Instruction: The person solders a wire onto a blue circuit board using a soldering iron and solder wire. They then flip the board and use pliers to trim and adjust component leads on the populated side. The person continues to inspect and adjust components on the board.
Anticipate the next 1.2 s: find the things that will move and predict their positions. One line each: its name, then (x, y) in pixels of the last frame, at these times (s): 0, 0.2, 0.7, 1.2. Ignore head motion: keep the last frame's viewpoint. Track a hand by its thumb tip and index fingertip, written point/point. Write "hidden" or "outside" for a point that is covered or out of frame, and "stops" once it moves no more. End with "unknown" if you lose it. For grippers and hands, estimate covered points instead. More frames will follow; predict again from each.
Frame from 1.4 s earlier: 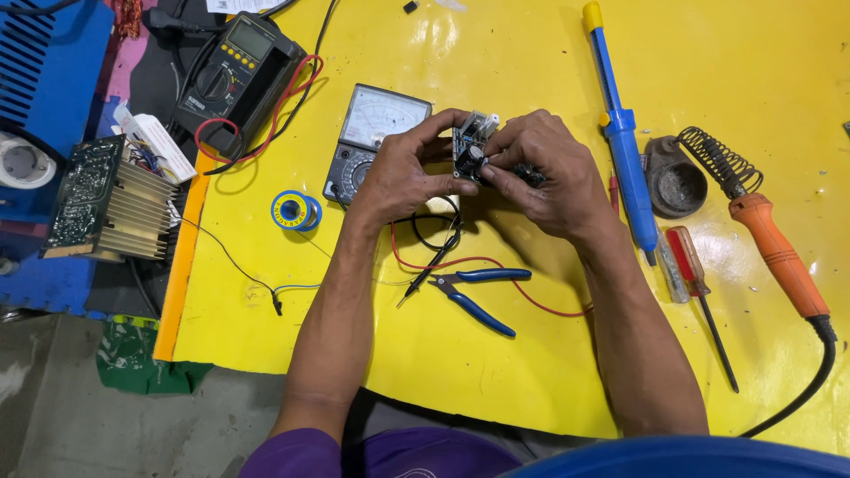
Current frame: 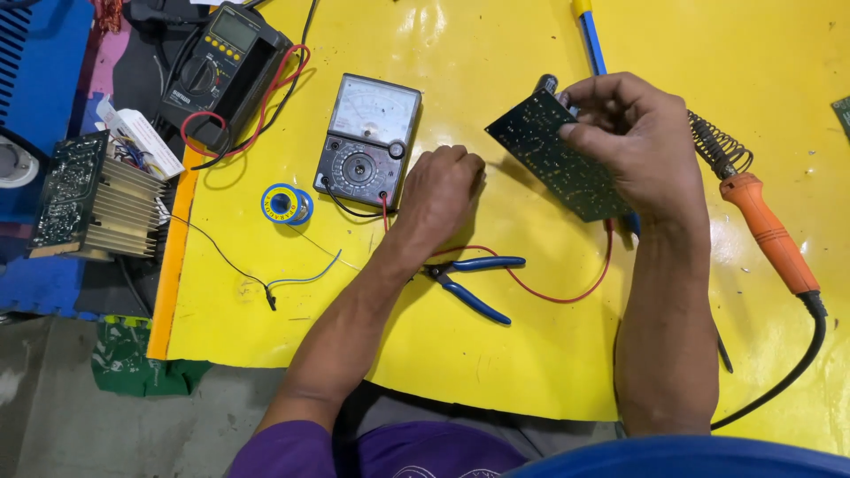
blue circuit board: (560, 158) (559, 178) (544, 198) (538, 204)
short thin bare wire: hidden (476, 180) (507, 149) (495, 159)
left hand: (477, 172)/(475, 171) (463, 186)/(470, 177) (492, 161)/(489, 163) (493, 161)/(492, 157)
right hand: (561, 136)/(567, 101) (558, 150)/(557, 120) (526, 167)/(518, 145) (517, 175)/(508, 154)

